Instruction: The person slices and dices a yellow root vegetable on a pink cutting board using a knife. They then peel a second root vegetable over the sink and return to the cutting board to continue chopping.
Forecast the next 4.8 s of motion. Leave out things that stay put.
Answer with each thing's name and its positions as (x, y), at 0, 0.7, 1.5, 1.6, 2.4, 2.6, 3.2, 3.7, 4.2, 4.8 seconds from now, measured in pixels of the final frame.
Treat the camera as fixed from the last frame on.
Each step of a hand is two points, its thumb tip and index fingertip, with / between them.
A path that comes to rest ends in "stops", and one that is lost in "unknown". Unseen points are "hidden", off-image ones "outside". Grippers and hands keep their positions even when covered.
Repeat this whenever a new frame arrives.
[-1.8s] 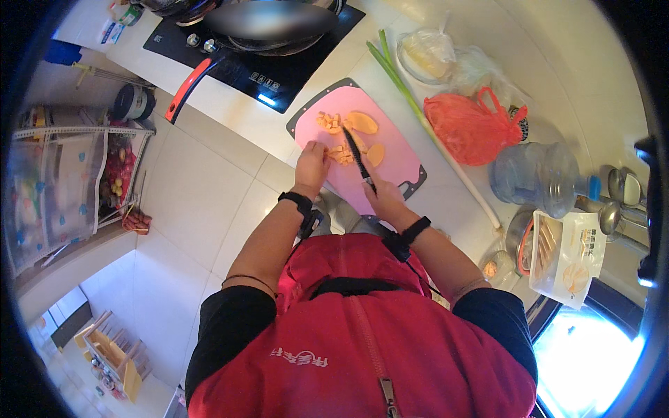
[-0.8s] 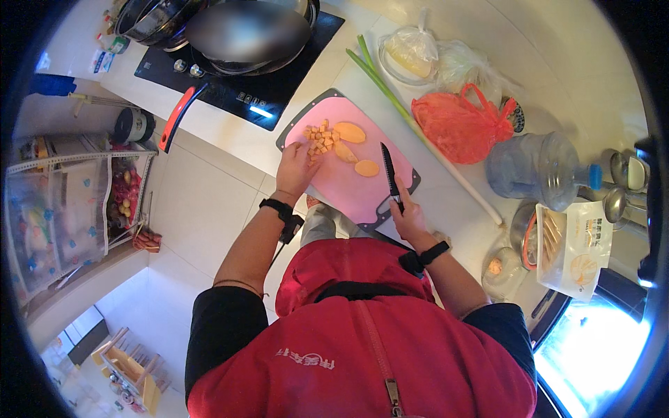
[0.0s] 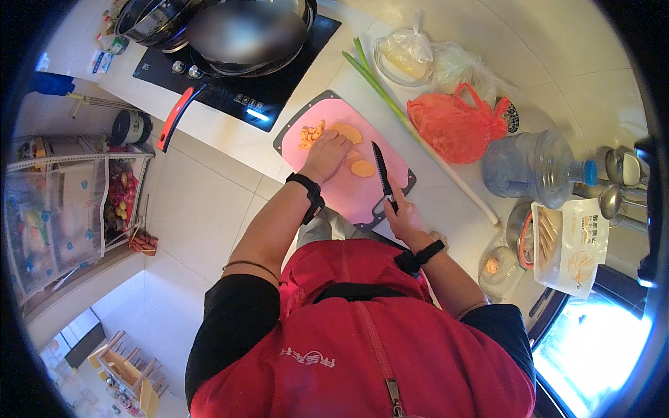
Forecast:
black kitchen knife: (384, 178) (352, 171) (325, 178) (329, 179) (356, 178) (357, 179) (352, 182) (352, 183) (348, 184) (338, 176)
narrow yellow vegetable slice: (345, 153) (320, 178) (313, 173) (313, 173) (321, 174) stops
left hand: (343, 156)/(347, 145) (314, 184)/(318, 173) (318, 190)/(322, 183) (316, 189)/(322, 183) (315, 181)/(320, 165) (313, 183)/(317, 169) (322, 178)/(321, 163) (319, 179)/(316, 164) (318, 183)/(315, 167) (317, 181)/(314, 171)
right hand: (385, 204)/(391, 176) (368, 202)/(364, 176) (349, 198)/(335, 179) (347, 191)/(334, 170) (369, 203)/(364, 178) (369, 205)/(365, 178) (361, 205)/(358, 179) (362, 207)/(358, 182) (360, 207)/(355, 182) (350, 200)/(343, 174)

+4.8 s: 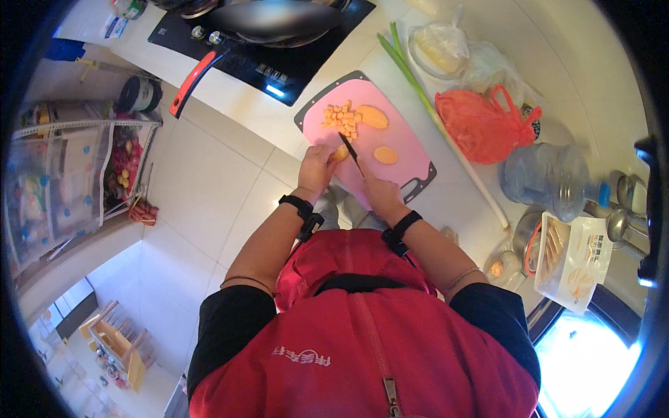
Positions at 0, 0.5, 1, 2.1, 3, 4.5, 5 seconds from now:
black kitchen knife: (356, 160) (352, 162) (353, 162) (348, 166) (347, 167) (411, 166) (388, 163)
small round yellow vegetable slice: (386, 155) (386, 155) (386, 155) (386, 155) (386, 155) (389, 155) (342, 160)
left hand: (335, 162)/(333, 152) (335, 163)/(331, 153) (333, 162)/(330, 155) (331, 162)/(330, 156) (332, 161)/(330, 157) (386, 160)/(389, 154) (337, 157)/(339, 150)
right hand: (366, 185)/(362, 159) (367, 193)/(356, 164) (364, 189)/(358, 161) (362, 195)/(354, 166) (366, 195)/(353, 167) (407, 189)/(416, 162) (394, 186)/(394, 158)

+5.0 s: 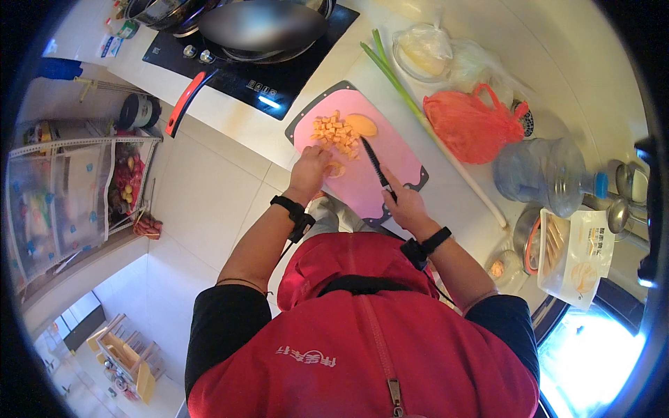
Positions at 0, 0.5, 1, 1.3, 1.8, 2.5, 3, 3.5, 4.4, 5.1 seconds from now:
black kitchen knife: (379, 170) (350, 172) (344, 175) (346, 176) (356, 180) (362, 177) (358, 180) (359, 177) (354, 182) (350, 180)
left hand: (329, 166)/(331, 159) (329, 178)/(335, 172) (331, 177)/(335, 171) (331, 178)/(334, 173) (330, 175)/(334, 166) (340, 177)/(334, 165) (339, 176)/(334, 169) stops
right hand: (387, 192)/(385, 164) (374, 188)/(353, 166) (369, 202)/(351, 173) (370, 197)/(349, 172) (381, 204)/(368, 184) (376, 201)/(369, 177) (375, 206)/(365, 181) (371, 202)/(364, 177) (368, 209)/(359, 181) (361, 202)/(356, 174)

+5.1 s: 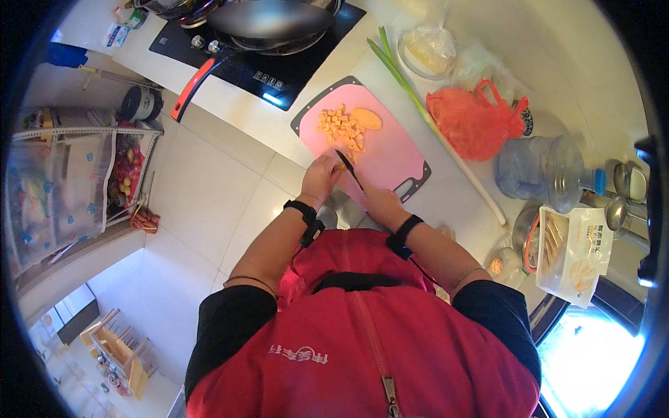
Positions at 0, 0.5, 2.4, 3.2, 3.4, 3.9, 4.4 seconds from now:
black kitchen knife: (353, 173) (353, 177) (410, 170) (365, 155) (354, 163) stops
large oval yellow vegetable slice: (366, 119) (366, 119) (364, 120) (342, 153) stops
left hand: (338, 170)/(336, 166) (339, 168)/(338, 164) (360, 125)/(363, 118) (339, 170)/(342, 162) (336, 173)/(341, 163) (341, 165)/(343, 158) (339, 166)/(343, 159)
right hand: (363, 196)/(359, 168) (369, 205)/(359, 176) (405, 196)/(415, 170) (377, 177)/(369, 153) (374, 184)/(361, 162) (383, 181)/(359, 158) (380, 177)/(356, 156)

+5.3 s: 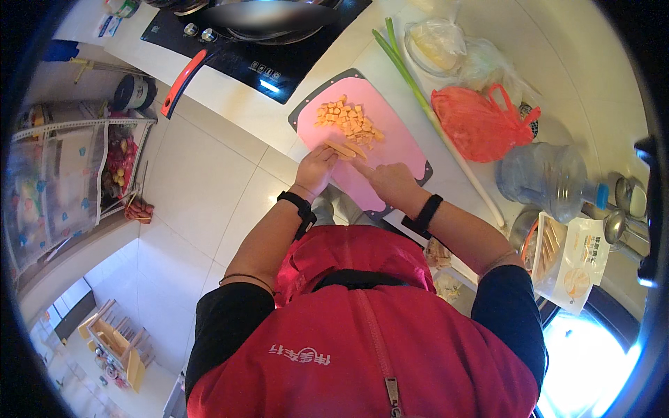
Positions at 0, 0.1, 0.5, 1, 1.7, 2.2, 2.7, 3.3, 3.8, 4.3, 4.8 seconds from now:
black kitchen knife: (351, 162) (350, 162) (356, 161) (356, 164) (362, 168) (369, 166) (361, 165) (355, 161) (354, 164) stops
large oval yellow vegetable slice: (341, 150) (340, 150) (342, 151) (342, 152) (344, 155) (337, 156) (339, 156) (339, 156) (337, 157) (335, 160) (332, 162)
right hand: (375, 180)/(356, 160) (371, 178)/(352, 159) (386, 185)/(363, 160) (381, 186)/(363, 166) (385, 194)/(373, 170) (378, 194)/(376, 167) (378, 194)/(366, 164) (373, 191)/(360, 162) (373, 190)/(359, 160) (370, 192)/(356, 164) (369, 193)/(356, 165)

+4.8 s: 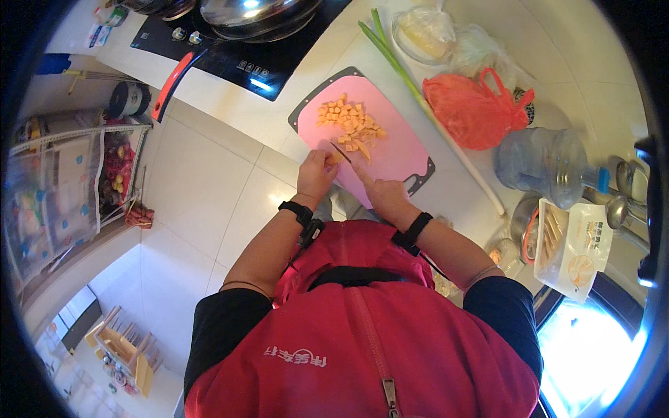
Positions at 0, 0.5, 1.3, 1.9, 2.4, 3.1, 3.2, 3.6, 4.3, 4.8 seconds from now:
black kitchen knife: (351, 163) (344, 161) (343, 157) (339, 159) (402, 154) (358, 140) (360, 140) (351, 149) (346, 149) (336, 148)
thin yellow vegetable strip: (364, 150) (364, 150) (364, 150) (364, 150) (372, 155) (321, 144) (333, 140) (334, 142) (323, 144) (318, 144)
left hand: (336, 166)/(329, 157) (336, 167)/(332, 159) (333, 161)/(332, 157) (332, 160)/(331, 155) (365, 149)/(370, 142) (316, 150)/(316, 141) (323, 150)/(324, 141) (329, 151)/(328, 147) (327, 146)/(323, 144) (323, 146)/(320, 143)
right hand: (371, 188)/(357, 161) (361, 187)/(350, 160) (360, 179)/(349, 152) (356, 181)/(347, 153) (399, 175)/(409, 149) (378, 155)/(362, 142) (378, 155)/(364, 138) (367, 173)/(356, 150) (361, 167)/(351, 142) (352, 171)/(344, 146)

